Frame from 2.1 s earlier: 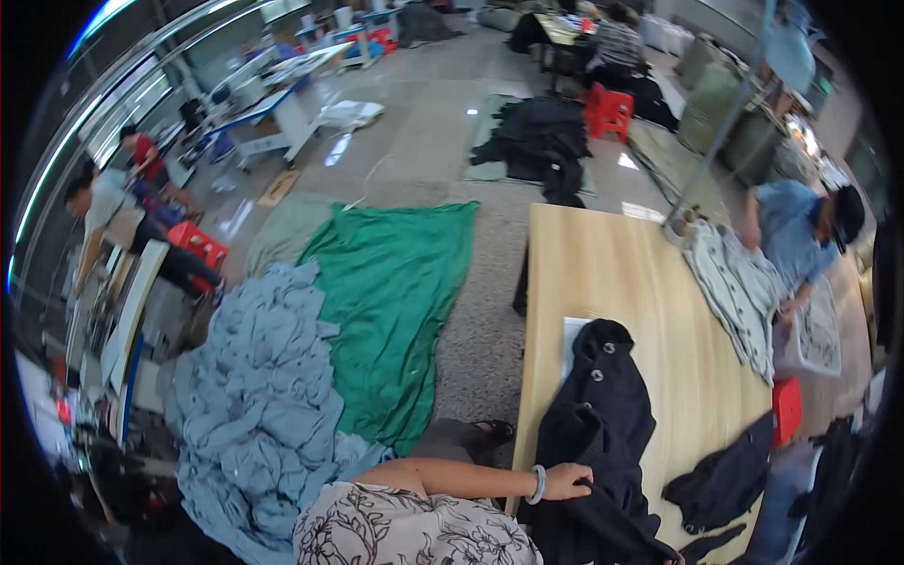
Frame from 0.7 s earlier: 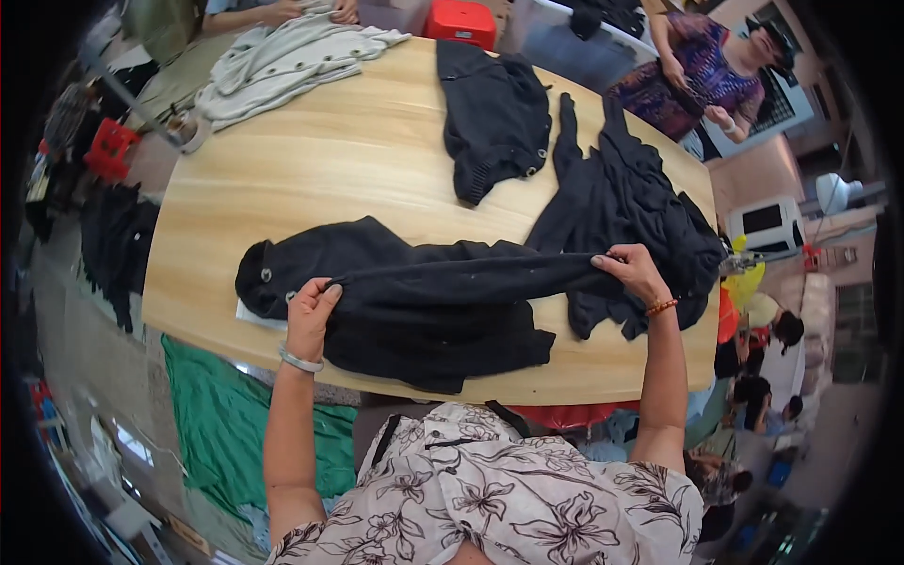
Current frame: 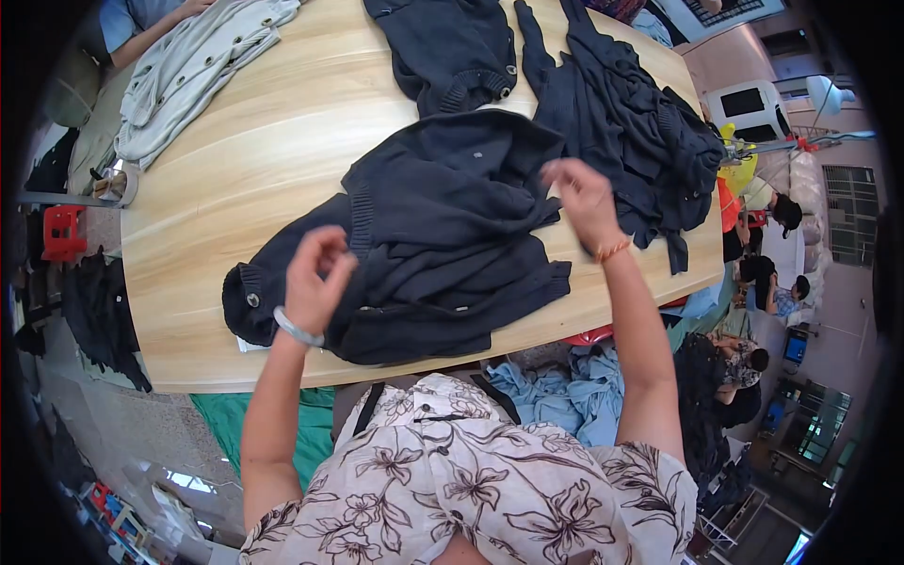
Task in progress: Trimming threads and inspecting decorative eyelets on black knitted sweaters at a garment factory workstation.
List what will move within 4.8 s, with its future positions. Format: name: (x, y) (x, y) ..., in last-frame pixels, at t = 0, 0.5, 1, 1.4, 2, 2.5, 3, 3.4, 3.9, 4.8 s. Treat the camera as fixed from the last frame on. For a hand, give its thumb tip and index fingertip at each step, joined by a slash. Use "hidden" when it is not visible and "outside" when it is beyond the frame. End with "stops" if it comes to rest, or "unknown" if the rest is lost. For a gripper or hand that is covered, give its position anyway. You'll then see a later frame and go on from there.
black knitted cardigan with buttons: (449, 226) (449, 220) (460, 215) (464, 218) (453, 225) (459, 210) (455, 216) (454, 219) (454, 219) (443, 223)
small black thread snips: hidden hidden hidden (436, 305) (437, 327) (425, 304) (432, 284) (451, 301) (428, 312) (384, 310)
left hand: (345, 260)/(336, 239) (359, 319)/(363, 304) (341, 286)/(348, 266) (365, 313)/(373, 294) (381, 322)/(364, 312) (386, 321)/(381, 285) (383, 333)/(377, 315) (378, 336)/(365, 320) (368, 312)/(368, 305) (370, 320)/(371, 315)
right hand: (551, 178)/(549, 173) (485, 310)/(487, 297) (536, 277)/(541, 262) (412, 319)/(403, 275) (410, 339)/(402, 303) (400, 312)/(396, 299) (405, 300)/(403, 303) (418, 308)/(423, 312) (404, 320)/(399, 303) (397, 325)/(392, 303)

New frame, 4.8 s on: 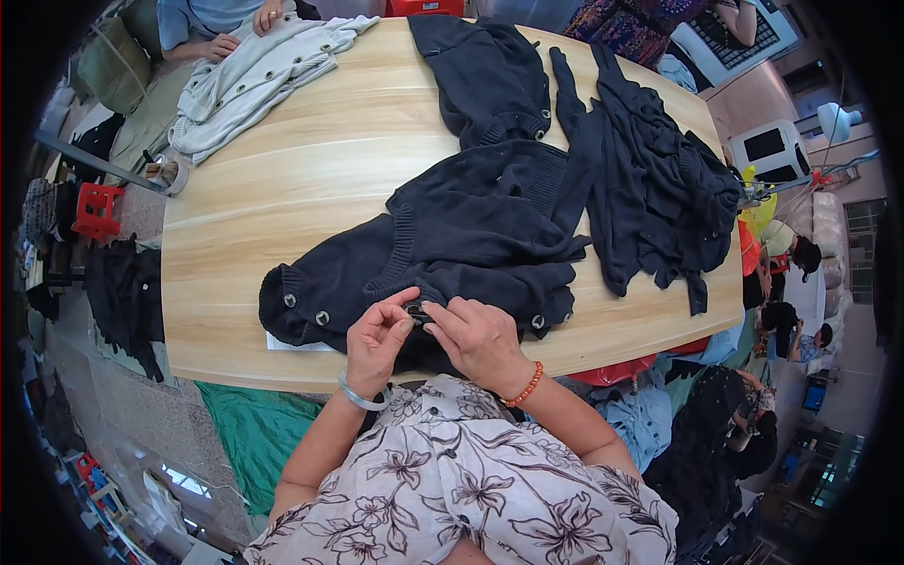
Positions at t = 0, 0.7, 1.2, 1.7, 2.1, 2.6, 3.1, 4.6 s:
black knitted cardigan with buttons: (483, 240) (484, 241) (482, 220) (459, 243) (502, 241) (495, 252) (473, 246) (472, 249)
small black thread snips: (422, 312) (445, 310) (418, 304) (387, 340) (405, 329) (415, 333) (411, 330) (383, 337)
left hand: (408, 321)/(409, 316) (417, 300)/(416, 290) (394, 306)/(390, 282) (386, 351)/(373, 336) (394, 335)/(389, 324) (396, 334)/(395, 318) (372, 332)/(371, 325) (369, 336)/(368, 335)
right hand: (433, 327)/(431, 306) (434, 316)/(431, 294) (415, 308)/(407, 303) (387, 346)/(382, 333) (401, 337)/(404, 324) (411, 337)/(415, 325) (398, 340)/(398, 315) (390, 347)/(386, 334)

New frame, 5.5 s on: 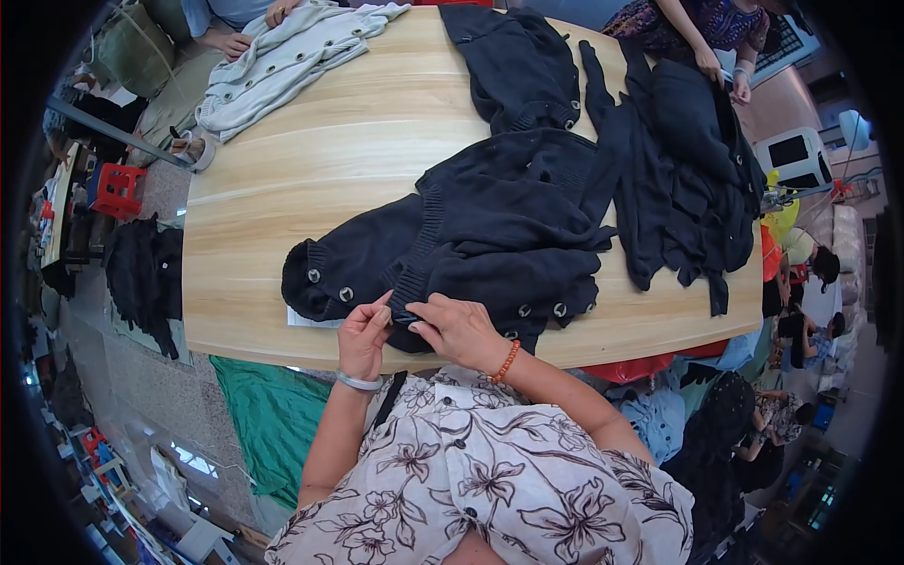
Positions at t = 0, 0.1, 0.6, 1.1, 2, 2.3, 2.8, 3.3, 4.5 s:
black knitted cardigan with buttons: (506, 233) (507, 230) (507, 230) (507, 231) (505, 231) (502, 233) (510, 235) (518, 230) (530, 219)
small black thread snips: (405, 318) (402, 317) (395, 317) (389, 313) (446, 293) (466, 286) (436, 318) (478, 305) (466, 300)
left hand: (382, 311)/(383, 310) (385, 313)/(385, 311) (379, 314)/(379, 311) (375, 309)/(374, 308) (372, 309)/(373, 308) (332, 313)/(333, 315) (396, 303)/(388, 294) (422, 293)/(441, 296) (420, 275)/(432, 284)
right hand: (416, 328)/(413, 308) (412, 328)/(408, 309) (405, 328)/(402, 310) (397, 323)/(394, 305) (392, 326)/(391, 314) (445, 290)/(461, 282) (434, 328)/(437, 304) (461, 309)/(468, 285) (458, 300)/(456, 282)

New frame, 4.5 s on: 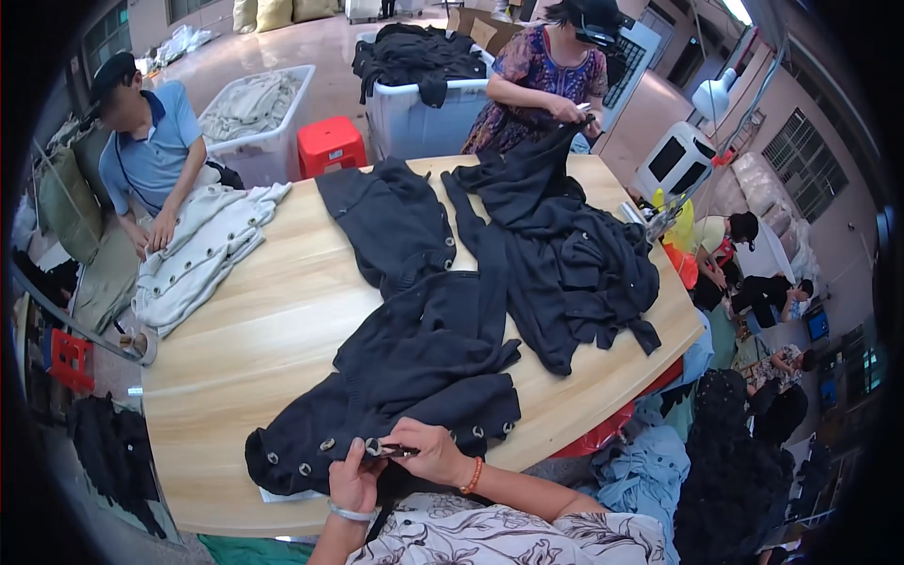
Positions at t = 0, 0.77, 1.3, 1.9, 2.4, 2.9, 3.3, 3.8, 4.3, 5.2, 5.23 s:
black knitted cardigan with buttons: (428, 370) (413, 372) (414, 377) (413, 371) (405, 362) (410, 374) (413, 377) (416, 376) (407, 372) stops
small black thread snips: (398, 451) (407, 443) (404, 439) (417, 421) (404, 426) (398, 433) (404, 454) (408, 473) (394, 445) stops
left hand: (355, 441)/(368, 445) (357, 442)/(365, 436) (370, 442)/(336, 420) (349, 405)/(356, 385) (355, 421)/(351, 411) (303, 435)/(292, 422) (347, 425)/(355, 428) (354, 427)/(360, 433) (344, 439)/(355, 433) (375, 456)/(351, 431) (374, 454)/(357, 432)
right hand: (392, 453)/(384, 440) (386, 446)/(389, 443) (387, 443)/(393, 444) (404, 422)/(410, 421) (387, 432)/(390, 413) (397, 437)/(393, 424) (407, 454)/(399, 443) (415, 470)/(403, 460) (383, 451)/(372, 422) (384, 442)/(381, 432) (383, 443)/(381, 433)

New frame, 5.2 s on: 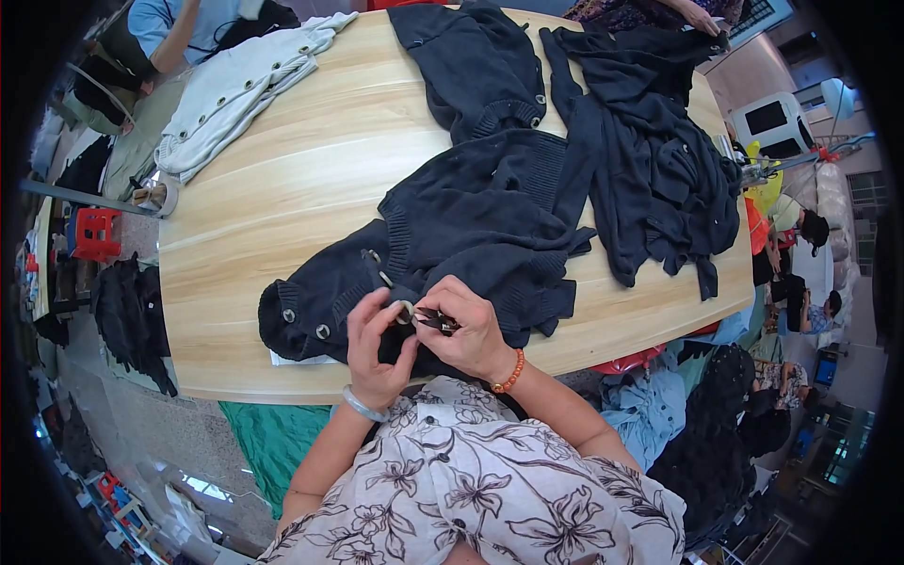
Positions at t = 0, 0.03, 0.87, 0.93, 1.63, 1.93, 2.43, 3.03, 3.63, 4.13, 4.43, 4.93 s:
small black thread snips: (435, 321) (435, 321) (428, 314) (429, 314) (436, 317) (437, 318) (451, 310) (474, 318) (462, 330) (456, 333) (445, 362) (453, 330)
left hand: (410, 335)/(388, 302) (409, 332)/(395, 303) (410, 322)/(409, 301) (411, 322)/(411, 301) (420, 326)/(420, 305) (424, 328)/(424, 307) (422, 325)/(421, 305) (426, 327)/(425, 305) (426, 332)/(418, 295) (424, 341)/(416, 302) (388, 306)/(393, 307) (379, 301)/(396, 300)
right hand: (425, 321)/(425, 309) (424, 321)/(425, 309) (446, 328)/(446, 302) (445, 327)/(446, 302) (445, 330)/(455, 314) (444, 332)/(459, 322) (452, 322)/(466, 320) (449, 327)/(465, 312) (448, 333)/(445, 317) (441, 336)/(441, 314) (441, 370)/(437, 349) (431, 340)/(430, 299)

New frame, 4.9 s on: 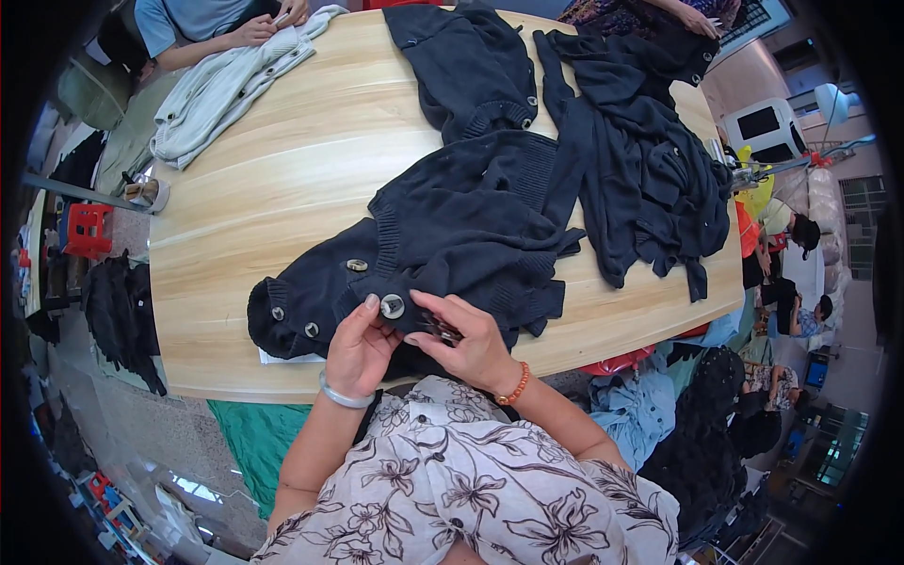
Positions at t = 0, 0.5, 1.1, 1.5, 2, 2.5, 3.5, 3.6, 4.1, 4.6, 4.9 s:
small black thread snips: (441, 328) (435, 320) (430, 325) (436, 324) (436, 312) (435, 322) (425, 317) (419, 317) (419, 319) (425, 313) (465, 305)
left hand: (368, 299)/(384, 297) (382, 308)/(392, 311) (381, 304)/(391, 311) (382, 301)/(391, 309) (404, 326)/(395, 300) (402, 325)/(401, 300) (404, 321)/(404, 302) (405, 321)/(405, 302) (414, 327)/(415, 306) stops
right hand: (419, 337)/(418, 296) (408, 323)/(404, 298) (414, 320)/(411, 304) (417, 316)/(419, 309) (413, 313)/(417, 314) (415, 330)/(418, 320) (442, 329)/(431, 291) (438, 329)/(426, 293) (444, 328)/(427, 299) (447, 319)/(435, 297) (442, 323)/(447, 285)

